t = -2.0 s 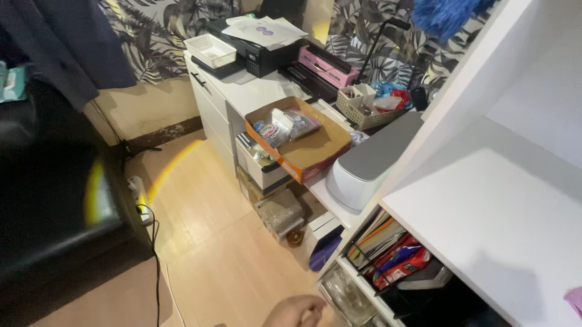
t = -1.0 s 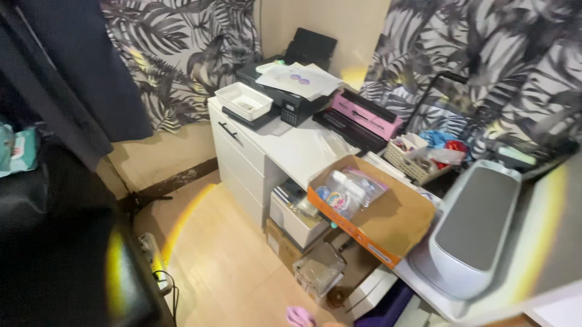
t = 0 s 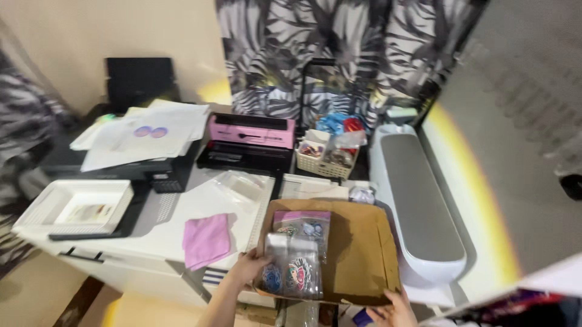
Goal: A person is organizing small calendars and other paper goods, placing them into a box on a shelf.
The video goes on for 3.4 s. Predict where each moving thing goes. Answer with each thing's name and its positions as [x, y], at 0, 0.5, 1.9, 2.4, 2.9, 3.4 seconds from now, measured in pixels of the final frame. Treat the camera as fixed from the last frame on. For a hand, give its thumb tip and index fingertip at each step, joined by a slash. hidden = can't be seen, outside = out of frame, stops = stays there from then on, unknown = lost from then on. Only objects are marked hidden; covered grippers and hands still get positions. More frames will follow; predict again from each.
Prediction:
orange cardboard box with sticker packs: [327, 252] [350, 283] outside outside outside outside
left hand: [274, 262]/[269, 259] [265, 287]/[268, 287] outside outside outside outside
right hand: [387, 298]/[395, 291] outside outside outside outside outside

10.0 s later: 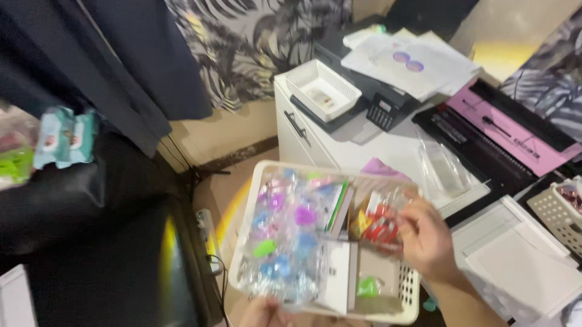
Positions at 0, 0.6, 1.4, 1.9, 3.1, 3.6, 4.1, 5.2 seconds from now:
large white basket of colorful wrapped toys: [327, 242] [352, 181] [379, 155] stops
clear bag of red and orange candy: [382, 223] [439, 150] [368, 159] [339, 132] [307, 178] [283, 195] [289, 205] [283, 194]
white printed paper cards: [338, 274] [338, 274] [338, 274] [338, 274] [338, 274] [393, 179] [450, 154] [384, 107]
left hand: [279, 307]/[292, 295] [322, 219]/[325, 204] [339, 162]/[343, 167] [338, 147]/[313, 124] [300, 200]/[305, 171] [278, 191]/[273, 186] [279, 202]/[273, 198] [272, 189]/[267, 189]
right hand: [402, 225]/[402, 221] [475, 147]/[478, 147] [392, 156]/[391, 154] [371, 131]/[361, 132] [325, 156]/[322, 164] [380, 172]/[399, 155] [469, 154]/[492, 138] [370, 166]/[354, 154]

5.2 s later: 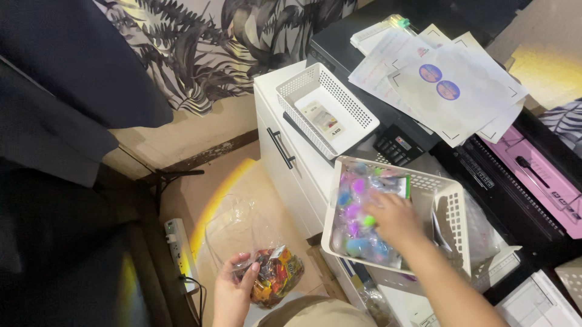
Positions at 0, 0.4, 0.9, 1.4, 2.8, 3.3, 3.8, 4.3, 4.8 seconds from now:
plastic packet of small purple calendars: hidden hidden hidden hidden [376, 208] [376, 208] [368, 210] [430, 189] [413, 197]
left hand: [257, 270]/[251, 263] [260, 262]/[254, 254] [260, 260]/[254, 251] [256, 258]/[251, 250] [255, 261]/[250, 254] [261, 260]/[256, 252] [258, 260]/[252, 250] [250, 261]/[245, 252] [255, 257]/[248, 246]
right hand: [383, 230]/[363, 210] [414, 242]/[416, 210] [354, 228]/[349, 222] [392, 221]/[403, 197] [385, 256]/[367, 240] [404, 235]/[412, 224] [349, 230]/[357, 208] [416, 206]/[429, 194] [424, 212]/[437, 198]

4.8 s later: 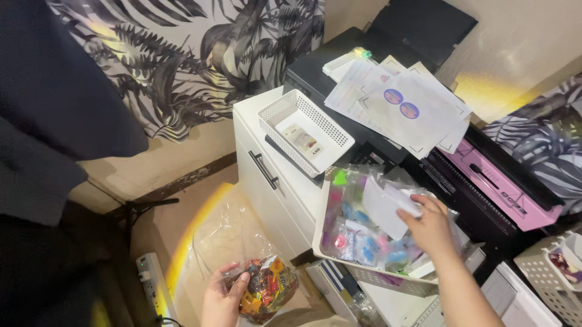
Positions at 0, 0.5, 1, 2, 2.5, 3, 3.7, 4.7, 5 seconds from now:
clear bag of red and orange candy: [264, 284] [291, 274] [344, 289] [396, 274] [383, 259] [398, 309] [347, 280] [399, 299] [375, 271]
plastic packet of small purple calendars: [391, 205] [484, 274] outside hidden hidden hidden hidden outside outside
left hand: [246, 281]/[238, 271] [271, 261]/[271, 250] [327, 258]/[328, 252] [358, 230]/[355, 242] [441, 300]/[440, 306] [383, 279]/[381, 275] [311, 245]/[314, 250] [399, 292]/[395, 265] [355, 240]/[361, 252]
right hand: [402, 218]/[411, 204] [550, 311]/[532, 294] outside [443, 235]/[423, 253] [404, 271]/[396, 279] [437, 261]/[404, 274] [426, 243]/[365, 227] [440, 291]/[419, 313] [419, 265]/[404, 264]

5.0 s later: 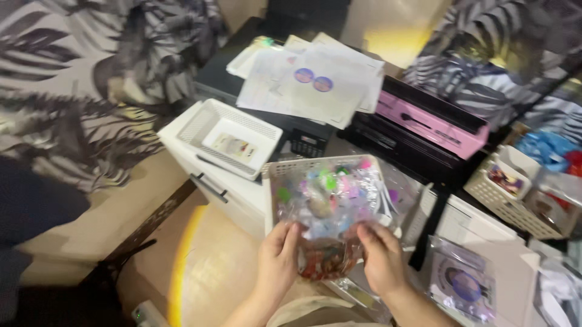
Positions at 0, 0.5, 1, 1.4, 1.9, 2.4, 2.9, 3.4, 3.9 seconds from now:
clear bag of red and orange candy: [326, 253] [306, 227] [305, 230] [309, 230] [313, 232] [324, 217] [316, 223] [306, 234] [304, 233]
left hand: [297, 231]/[308, 239] [295, 254]/[305, 250] [282, 258]/[293, 256] [279, 226]/[284, 239] [297, 281]/[301, 227] [300, 232]/[307, 209] [299, 245]/[302, 213] [305, 275]/[301, 269] [327, 318]/[318, 310]
right hand: [365, 233]/[353, 236] [354, 226]/[339, 232] [355, 251]/[343, 234] [337, 212]/[337, 227] [335, 208]/[338, 214] [355, 190]/[356, 188] [354, 208]/[352, 211] [372, 245]/[362, 251] [362, 265]/[361, 263]

